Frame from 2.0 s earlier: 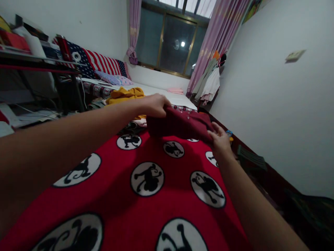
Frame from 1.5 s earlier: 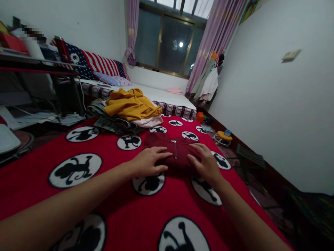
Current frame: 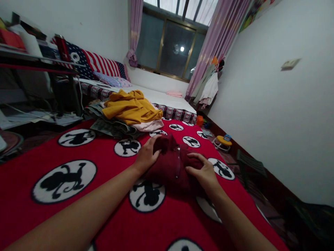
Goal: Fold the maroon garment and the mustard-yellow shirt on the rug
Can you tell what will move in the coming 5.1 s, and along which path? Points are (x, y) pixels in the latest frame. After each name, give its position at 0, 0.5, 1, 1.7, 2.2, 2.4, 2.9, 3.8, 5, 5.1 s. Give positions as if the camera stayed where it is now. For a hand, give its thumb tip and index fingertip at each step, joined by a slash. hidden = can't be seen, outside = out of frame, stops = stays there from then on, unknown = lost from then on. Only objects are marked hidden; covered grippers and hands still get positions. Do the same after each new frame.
maroon garment: (174, 165) (185, 116) (186, 119) (187, 122) (186, 129) (186, 129) (190, 131) stops
mustard-yellow shirt: (131, 107) (131, 107) (131, 107) (131, 107) (131, 107) (131, 107) (131, 107) (131, 107) (172, 180) (171, 175)
left hand: (160, 149)/(161, 137) (154, 145)/(152, 137) (155, 149)/(155, 140) (155, 150)/(157, 142) (155, 150)/(158, 145) (155, 150)/(159, 145) (156, 150)/(160, 148) (154, 137)/(159, 132) (171, 164)/(174, 160) (151, 146)/(147, 135)
right hand: (187, 166)/(188, 155) (193, 108)/(196, 101) unknown

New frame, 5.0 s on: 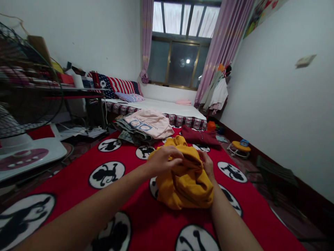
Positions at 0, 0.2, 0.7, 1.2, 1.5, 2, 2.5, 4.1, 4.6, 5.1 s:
mustard-yellow shirt: (183, 178) (183, 175) (181, 175) (184, 172) (174, 175) (173, 174) (170, 169) (155, 167) (176, 169) (169, 149)
left hand: (181, 162)/(183, 160) (164, 151)/(161, 141) (164, 159)/(162, 154) (150, 142)/(148, 142) (120, 114)/(125, 113) (172, 159)/(171, 145) (152, 156)/(151, 147) (122, 128)/(123, 122) (151, 167)/(150, 163) (154, 138)/(152, 126)
right hand: (204, 150)/(197, 151) (201, 150)/(197, 149) (185, 163)/(186, 155) (221, 144)/(219, 142) (177, 144)/(175, 141) (185, 154)/(189, 149) (182, 153)/(180, 152) (185, 163)/(188, 154) (207, 144)/(205, 140) (199, 142)/(207, 132)

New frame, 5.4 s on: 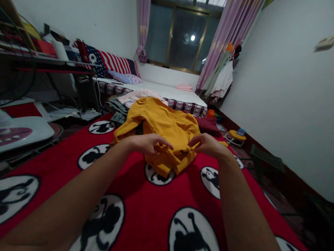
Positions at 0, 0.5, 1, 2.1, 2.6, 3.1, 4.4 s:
mustard-yellow shirt: (168, 130) (166, 122) (162, 162) (165, 172) (165, 171) (155, 172) (171, 171)
left hand: (155, 152)/(171, 147) (136, 97)/(139, 103) (37, 31)/(83, 48) (166, 150)/(168, 144) (157, 151)/(157, 147) unknown
right hand: (195, 150)/(188, 145) (204, 135)/(198, 131) (307, 122)/(294, 118) unknown

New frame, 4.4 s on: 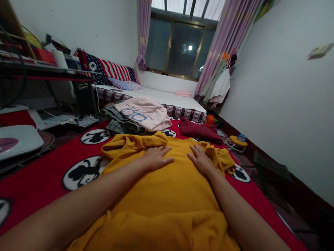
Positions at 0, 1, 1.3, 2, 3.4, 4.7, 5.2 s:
mustard-yellow shirt: (170, 185) (159, 191) (155, 190) (153, 190) (156, 199) (175, 194) (177, 187)
left hand: (174, 159)/(171, 148) (163, 151)/(161, 146) (148, 143)/(152, 140) (112, 149)/(114, 140) (80, 223)/(73, 215) (172, 160)/(171, 150) (165, 149)/(167, 146)
right hand: (188, 154)/(189, 146) (175, 153)/(174, 148) (175, 153)/(174, 149) (175, 153)/(174, 149) (167, 155)/(174, 144) (192, 142)/(190, 135) (191, 134)/(190, 137)

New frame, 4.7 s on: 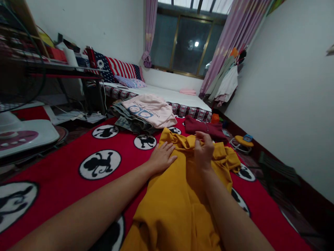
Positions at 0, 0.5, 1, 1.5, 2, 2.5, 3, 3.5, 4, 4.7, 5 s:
mustard-yellow shirt: (180, 188) (182, 182) (180, 190) (191, 187) (183, 174) (191, 178) (187, 185) (194, 189) (195, 184) (196, 183) (195, 194)
left hand: (177, 157)/(176, 147) (171, 146)/(173, 143) (162, 139)/(166, 138) (160, 137)/(163, 135) (160, 142)/(163, 138) (149, 192)/(156, 187) outside (183, 170)/(185, 165) (182, 172)/(187, 158) (185, 174)/(189, 163) (186, 173)/(191, 171)
right hand: (198, 139)/(196, 133) (197, 132)/(195, 135) (171, 137)/(173, 134) (178, 127)/(179, 117) outside/(156, 202) (186, 209)/(174, 200) (181, 250)/(178, 245) (212, 153)/(204, 152) (206, 142)/(207, 139) (195, 139)/(199, 139) (206, 137)/(207, 133)

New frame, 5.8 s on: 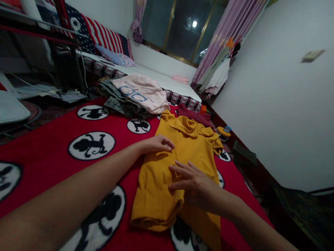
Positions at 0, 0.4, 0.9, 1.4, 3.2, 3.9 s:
mustard-yellow shirt: (187, 158) (183, 162) (183, 162) (179, 171) hidden (177, 164)
left hand: (173, 152)/(173, 149) (172, 151)/(173, 148) (172, 139)/(173, 138) (171, 145)/(169, 135) (176, 154)/(172, 140) (174, 148)/(172, 146)
right hand: (183, 200)/(169, 190) (164, 213)/(159, 207) (158, 193)/(155, 191) (198, 172)/(204, 158) unknown

